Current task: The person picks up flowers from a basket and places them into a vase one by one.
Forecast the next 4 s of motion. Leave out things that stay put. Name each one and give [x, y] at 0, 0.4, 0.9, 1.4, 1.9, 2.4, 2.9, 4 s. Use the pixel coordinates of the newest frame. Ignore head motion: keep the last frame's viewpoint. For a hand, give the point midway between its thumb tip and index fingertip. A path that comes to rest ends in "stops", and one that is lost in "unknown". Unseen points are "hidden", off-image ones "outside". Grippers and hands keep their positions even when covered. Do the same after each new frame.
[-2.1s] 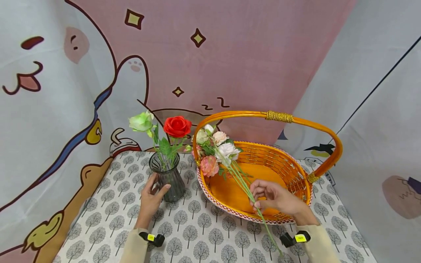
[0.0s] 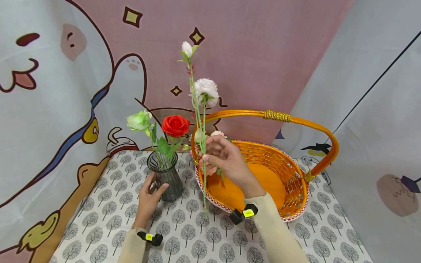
white ruffled flower stem with bud: [206, 95] [191, 82] [167, 71] [143, 65] [146, 54] [133, 55] [138, 70] [152, 105]
right hand: [208, 151] [197, 140] [180, 131] [161, 124] [158, 109] [151, 112] [151, 125] [163, 146]

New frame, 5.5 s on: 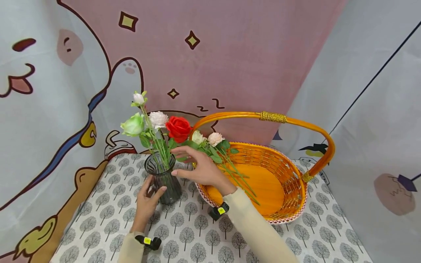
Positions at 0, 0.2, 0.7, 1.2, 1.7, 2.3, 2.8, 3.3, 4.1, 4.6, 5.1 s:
cream yellow rose: [198, 138] [198, 138] [198, 138] [198, 138] [198, 138] [198, 138] [198, 138] [197, 137] [200, 132] [204, 120] [213, 116]
right hand: [176, 162] [183, 163] [207, 163] [224, 161] [230, 162] [234, 173] [233, 172] [234, 169] [238, 164] [241, 158] [250, 157]

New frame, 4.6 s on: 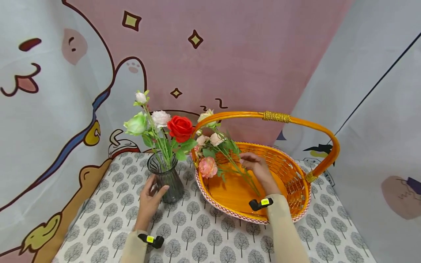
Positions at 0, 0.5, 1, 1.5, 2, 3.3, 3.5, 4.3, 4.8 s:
cream yellow rose: [207, 119] [215, 115] [210, 132] [209, 138] [207, 120] [183, 71] [194, 66] [209, 54] [187, 73]
right hand: [244, 158] [253, 158] [256, 166] [259, 173] [249, 170] [197, 144] [191, 137] [183, 116] [174, 136]

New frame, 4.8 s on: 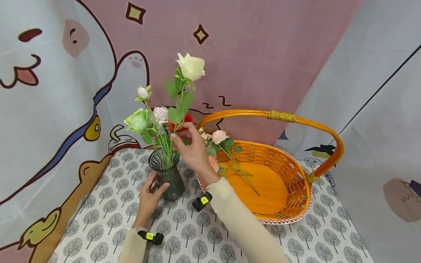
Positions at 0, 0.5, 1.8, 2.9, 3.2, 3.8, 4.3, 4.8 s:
cream yellow rose: [191, 69] [183, 85] [167, 115] stops
right hand: [177, 133] [177, 142] [186, 156] [225, 155] [233, 157] [240, 161] [240, 164] [240, 166]

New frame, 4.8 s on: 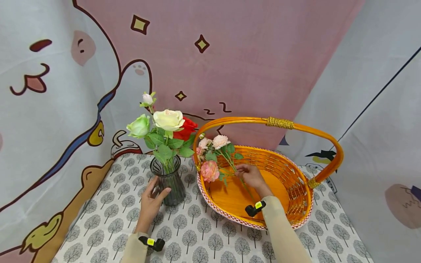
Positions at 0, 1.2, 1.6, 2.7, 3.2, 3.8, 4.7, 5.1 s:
pale peach rose spray: [220, 143] [222, 140] [226, 136] [237, 137] [238, 151] [227, 142] [203, 113] [204, 100]
right hand: [240, 172] [243, 168] [245, 165] [267, 164] [270, 172] [252, 170] [210, 158] [192, 149]

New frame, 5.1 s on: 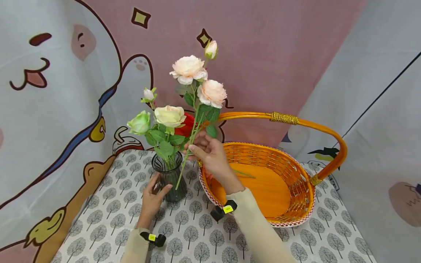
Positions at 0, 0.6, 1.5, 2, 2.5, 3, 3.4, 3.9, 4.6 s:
pale peach rose spray: [206, 96] [204, 95] [187, 114] [186, 114] [183, 118] [183, 126] [182, 141] stops
right hand: [194, 145] [187, 137] [182, 149] [180, 150] [177, 152] [178, 158] [181, 160] [193, 161] [225, 157]

